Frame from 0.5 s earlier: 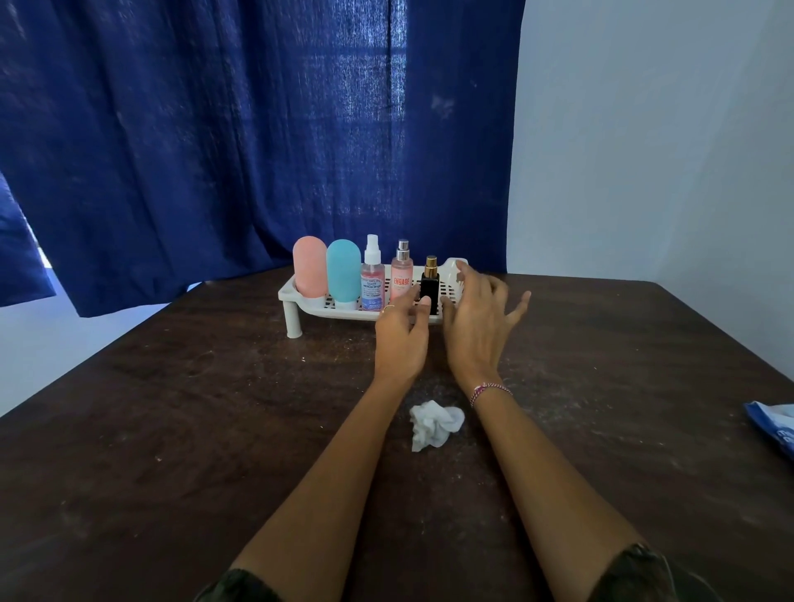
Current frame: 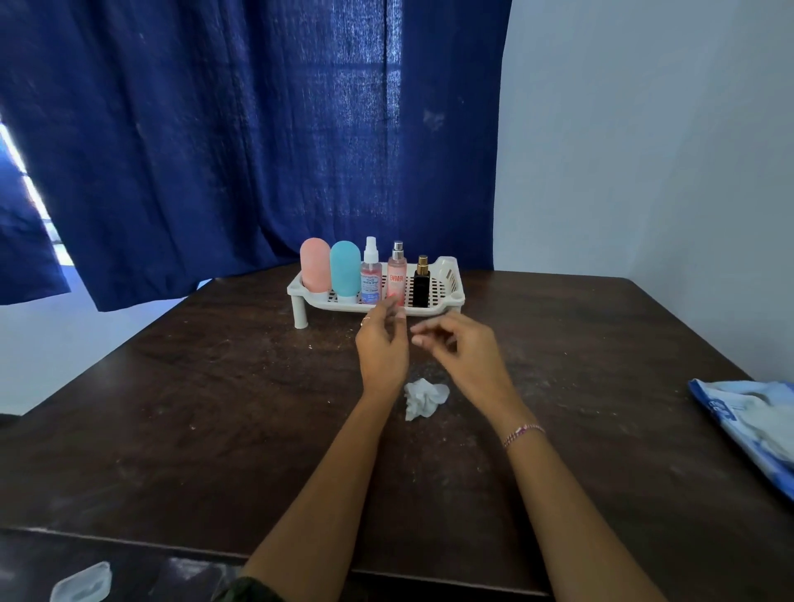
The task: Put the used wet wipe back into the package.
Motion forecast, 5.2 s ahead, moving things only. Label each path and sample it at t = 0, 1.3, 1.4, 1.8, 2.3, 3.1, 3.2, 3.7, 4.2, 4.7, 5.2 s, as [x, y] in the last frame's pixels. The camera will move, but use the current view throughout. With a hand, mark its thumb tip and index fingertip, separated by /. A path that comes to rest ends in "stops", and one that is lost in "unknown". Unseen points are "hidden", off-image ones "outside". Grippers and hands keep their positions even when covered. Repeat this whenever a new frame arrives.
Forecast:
crumpled white wet wipe: [424, 397] [452, 373] [451, 371] [436, 362] [433, 362] [438, 378] [441, 376] [474, 376] [636, 408] [734, 463] [713, 462]
left hand: [400, 313]/[396, 295] [420, 361]/[432, 366] [418, 358]/[431, 367] [404, 349]/[414, 353] [433, 371]/[415, 354] [429, 375]/[429, 362] [430, 366]/[427, 360] [476, 374]/[467, 349] [625, 412]/[602, 383] [738, 459]/[723, 444] [733, 473]/[725, 450]
right hand: [413, 340]/[413, 328] [476, 345]/[466, 364] [474, 345]/[466, 366] [453, 361]/[464, 347] [466, 372]/[461, 342] [465, 349]/[467, 330] [462, 357]/[461, 330] [499, 397]/[514, 360] [655, 398]/[681, 370] [743, 430]/[730, 419] [738, 461]/[719, 439]

